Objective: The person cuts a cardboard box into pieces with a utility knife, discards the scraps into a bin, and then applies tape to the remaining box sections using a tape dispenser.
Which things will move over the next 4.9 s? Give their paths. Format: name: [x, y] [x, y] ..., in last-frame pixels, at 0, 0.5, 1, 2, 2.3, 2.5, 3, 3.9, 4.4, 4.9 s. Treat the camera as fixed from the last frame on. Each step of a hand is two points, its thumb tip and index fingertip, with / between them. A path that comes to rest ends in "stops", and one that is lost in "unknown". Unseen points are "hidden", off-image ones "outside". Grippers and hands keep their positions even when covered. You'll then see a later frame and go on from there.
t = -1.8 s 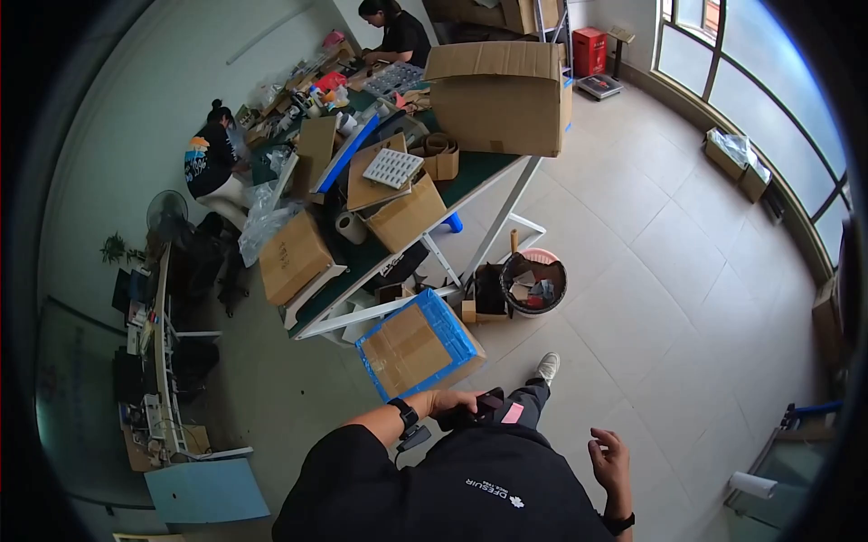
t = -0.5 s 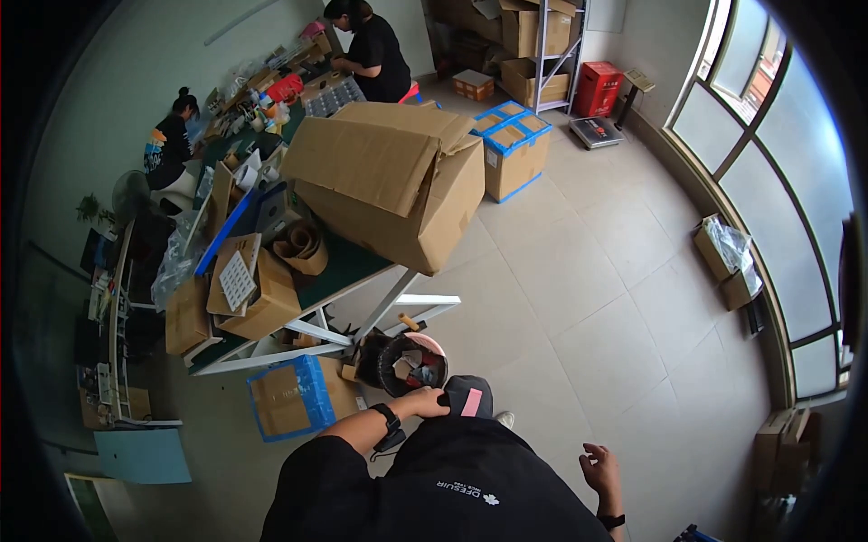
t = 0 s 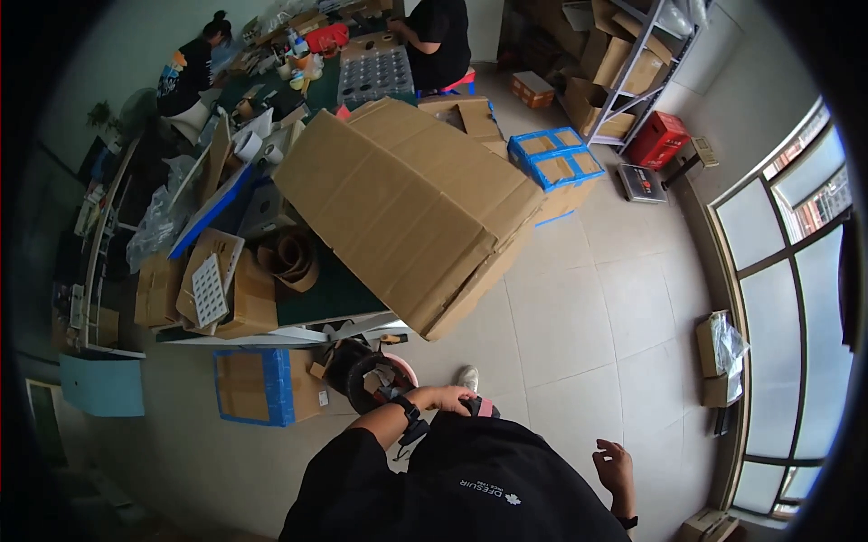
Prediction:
dark green utility knife: hidden hidden [388, 129] [388, 129] [388, 129] [388, 122] [395, 67] [404, 131] [395, 122] [400, 71]
left hand: [468, 409]/[475, 394] [444, 383]/[443, 379] [465, 407]/[459, 405] [540, 330]/[517, 347] [525, 219]/[486, 230] [512, 229]/[475, 244] [476, 241]/[472, 259] [440, 268]/[440, 291] [460, 253]/[455, 273] [485, 337]/[467, 348]
right hand: [595, 455]/[598, 443] [624, 321]/[620, 310] [587, 201]/[578, 192] [386, 143]/[383, 130] [373, 145]/[373, 132] [372, 134]/[376, 133] [364, 85]/[356, 92] [404, 162]/[387, 176] [398, 152]/[388, 168] [379, 96]/[362, 106]

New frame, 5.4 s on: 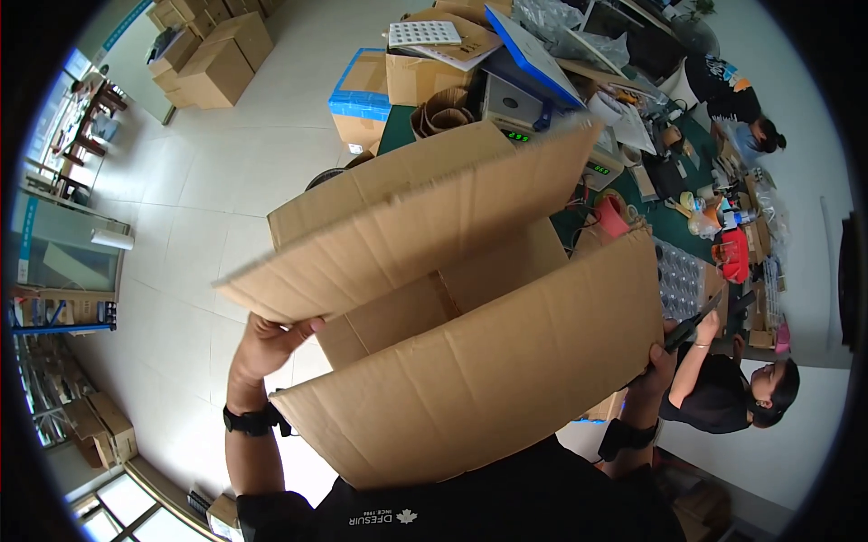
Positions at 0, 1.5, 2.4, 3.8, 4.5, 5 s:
large brown cardboard box: [454, 298] [401, 234] [397, 235] [501, 286] [475, 290] [476, 287]
dark green utility knife: [681, 333] [565, 243] [542, 260] [629, 338] [540, 363] [559, 319]
left hand: [308, 320]/[317, 297] [295, 262]/[293, 216] [280, 259]/[283, 225] [301, 504]/[305, 486] [365, 472]/[388, 460] [318, 477]/[338, 460]
right hand: [654, 347]/[657, 326] [559, 211]/[565, 188] [530, 240]/[535, 226] [633, 294]/[608, 293] [557, 259]/[547, 232] [568, 257]/[543, 265]

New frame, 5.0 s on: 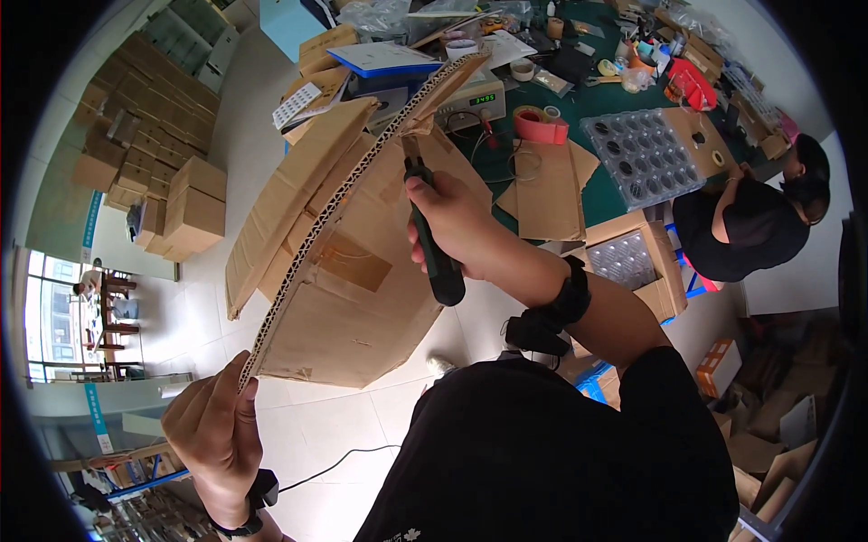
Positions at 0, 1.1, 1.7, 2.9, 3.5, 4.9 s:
large brown cardboard box: [353, 244] [339, 262] [337, 380] [353, 366] [320, 302] [338, 338]
dark green utility knife: [431, 228] [494, 233] [432, 299] [365, 357] [453, 422] [441, 224]
left hand: [247, 382]/[240, 355] [206, 384]/[193, 369] [258, 403]/[260, 378] [250, 366]/[254, 363] [202, 301]/[218, 277] [228, 358]/[235, 338]
right hand: [407, 181]/[407, 200] [469, 174]/[462, 192] [416, 248]/[420, 260] [347, 329]/[355, 339] [452, 392]/[437, 391] [426, 195]/[422, 189]

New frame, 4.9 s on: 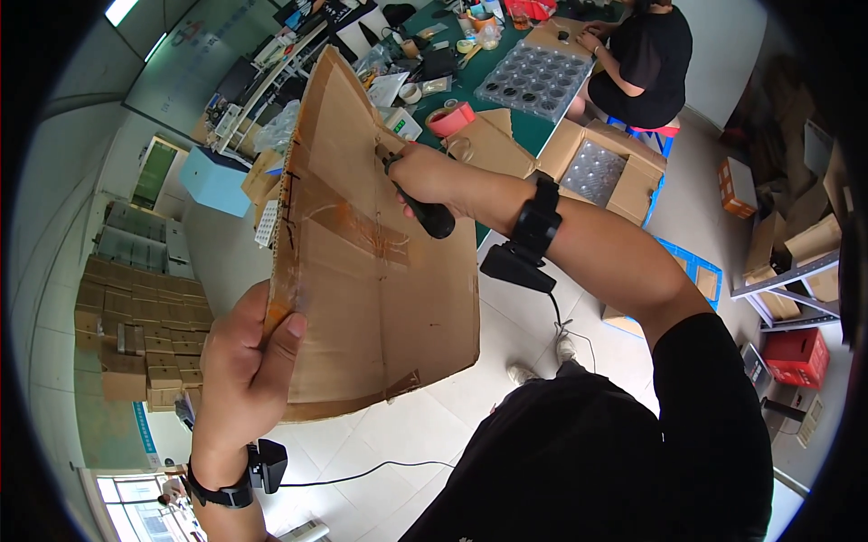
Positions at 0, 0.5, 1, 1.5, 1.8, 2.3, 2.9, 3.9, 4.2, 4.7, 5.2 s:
dark green utility knife: [414, 194] [412, 229] [437, 235] [427, 193] [434, 219] [430, 213] [453, 273] [482, 287] [486, 321] [484, 319] [485, 329]
left hand: [297, 316]/[298, 298] [301, 311]/[299, 306] [286, 311]/[289, 301] [300, 313]/[301, 310] [310, 312]/[305, 317] [321, 309]/[319, 306] [297, 314]/[299, 309] [306, 319]/[303, 313] [304, 316]/[304, 313] [295, 324]/[298, 315] [286, 322]/[288, 313]
right hand: [389, 179]/[386, 181] [388, 214]/[384, 213] [411, 206]/[410, 209] [393, 174]/[395, 181] [394, 193]/[398, 203] [393, 199]/[401, 209] [404, 250]/[412, 264] [435, 273]/[435, 285] [439, 292]/[442, 304] [432, 292]/[442, 305] [444, 315]/[458, 330]

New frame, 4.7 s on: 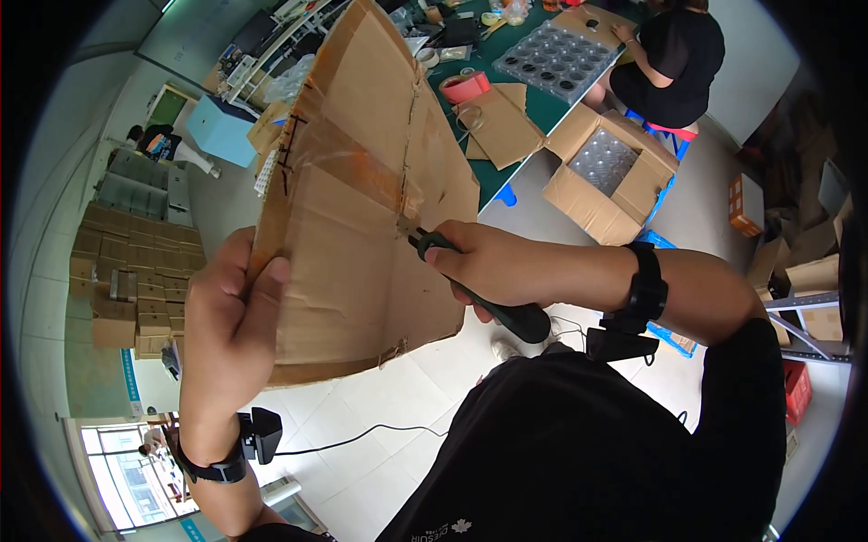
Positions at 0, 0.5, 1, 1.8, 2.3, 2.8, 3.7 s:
large brown cardboard box: [373, 196] [369, 207] [367, 208] [365, 212] [379, 231] [369, 229] [369, 229]
dark green utility knife: [472, 282] [471, 291] [468, 306] [443, 369] [442, 393] [373, 402] [603, 161]
cut-off cardboard flap: hidden hidden hidden hidden hidden [157, 265] [525, 65]
left hand: [277, 262]/[282, 254] [269, 260]/[273, 252] [260, 262]/[264, 254] [253, 268]/[256, 253] [231, 289]/[233, 281] [92, 334]/[91, 314] [356, 340]/[352, 306]
right hand: [422, 248]/[431, 263] [431, 272]/[444, 289] [443, 296]/[450, 310] [407, 343]/[416, 351] [414, 392]/[429, 393] [384, 427]/[392, 417] [569, 114]/[567, 101]

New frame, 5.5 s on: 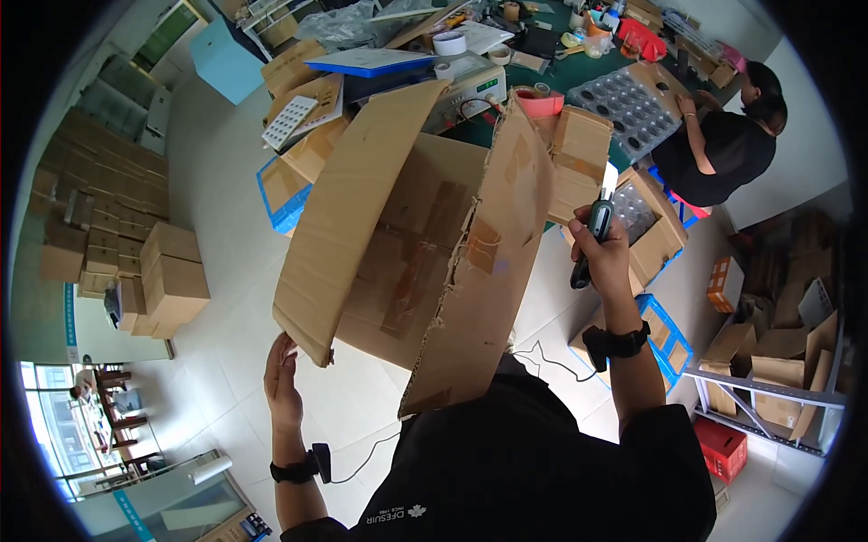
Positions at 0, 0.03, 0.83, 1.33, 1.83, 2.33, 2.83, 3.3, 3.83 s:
large brown cardboard box: [414, 244] [410, 243] [427, 250] [463, 266] [471, 262] [472, 268] [469, 270] [419, 264] [428, 259]
dark green utility knife: [595, 233] [594, 235] [533, 300] [619, 301] [640, 313] [626, 313] [622, 312] [513, 260] [417, 242]
left hand: [290, 367]/[302, 355] [286, 359]/[294, 343] [406, 341]/[412, 324] [444, 361]/[447, 314] [315, 319]/[332, 296] [412, 370]/[403, 314] [339, 328]/[313, 298] [373, 347]/[380, 315] [386, 366]/[396, 346]
right hand: [573, 223]/[577, 218] [574, 225]/[578, 219] [503, 310]/[495, 277] [573, 312]/[585, 295] [597, 319]/[612, 311] [587, 318]/[603, 315] [582, 321]/[599, 317] [483, 289]/[497, 271] [404, 258]/[410, 238]

